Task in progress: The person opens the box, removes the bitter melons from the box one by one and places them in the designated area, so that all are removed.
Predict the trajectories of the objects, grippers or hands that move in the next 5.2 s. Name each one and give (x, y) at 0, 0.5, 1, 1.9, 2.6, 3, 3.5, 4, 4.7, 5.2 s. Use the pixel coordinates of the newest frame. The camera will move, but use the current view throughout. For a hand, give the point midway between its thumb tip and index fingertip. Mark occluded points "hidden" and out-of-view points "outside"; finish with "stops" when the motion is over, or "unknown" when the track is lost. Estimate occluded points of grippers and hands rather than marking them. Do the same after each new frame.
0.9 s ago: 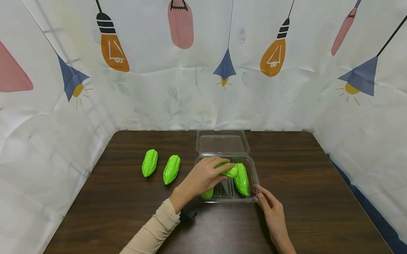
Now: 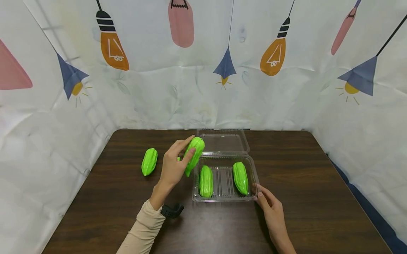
green bitter melon: (193, 155) (170, 151) (159, 158) (161, 162) stops
left hand: (188, 144) (165, 140) (154, 146) (156, 153) (165, 149) (184, 153) (207, 178) (210, 191) (211, 193) (212, 184)

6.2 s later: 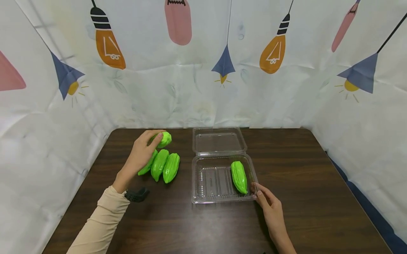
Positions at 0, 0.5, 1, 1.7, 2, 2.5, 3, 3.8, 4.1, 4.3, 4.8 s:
green bitter melon: (160, 140) (133, 144) (130, 157) (132, 161) stops
left hand: (155, 133) (125, 131) (118, 144) (119, 146) (122, 150) (118, 148) (129, 144) (182, 162) (208, 169) (220, 171) (228, 171)

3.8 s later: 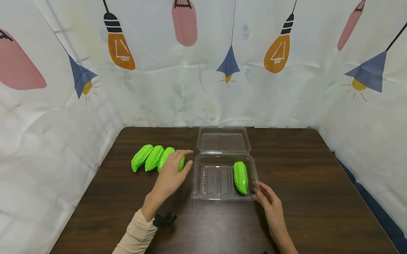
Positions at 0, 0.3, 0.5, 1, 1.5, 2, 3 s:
green bitter melon: (241, 177) (241, 177) (241, 177) (241, 178) (243, 178) (244, 175) (192, 162)
left hand: (187, 158) (212, 166) (224, 168) (232, 169) (237, 173) (238, 170) (187, 162)
right hand: (252, 188) (252, 188) (253, 188) (253, 188) (252, 188) (255, 189) (260, 189)

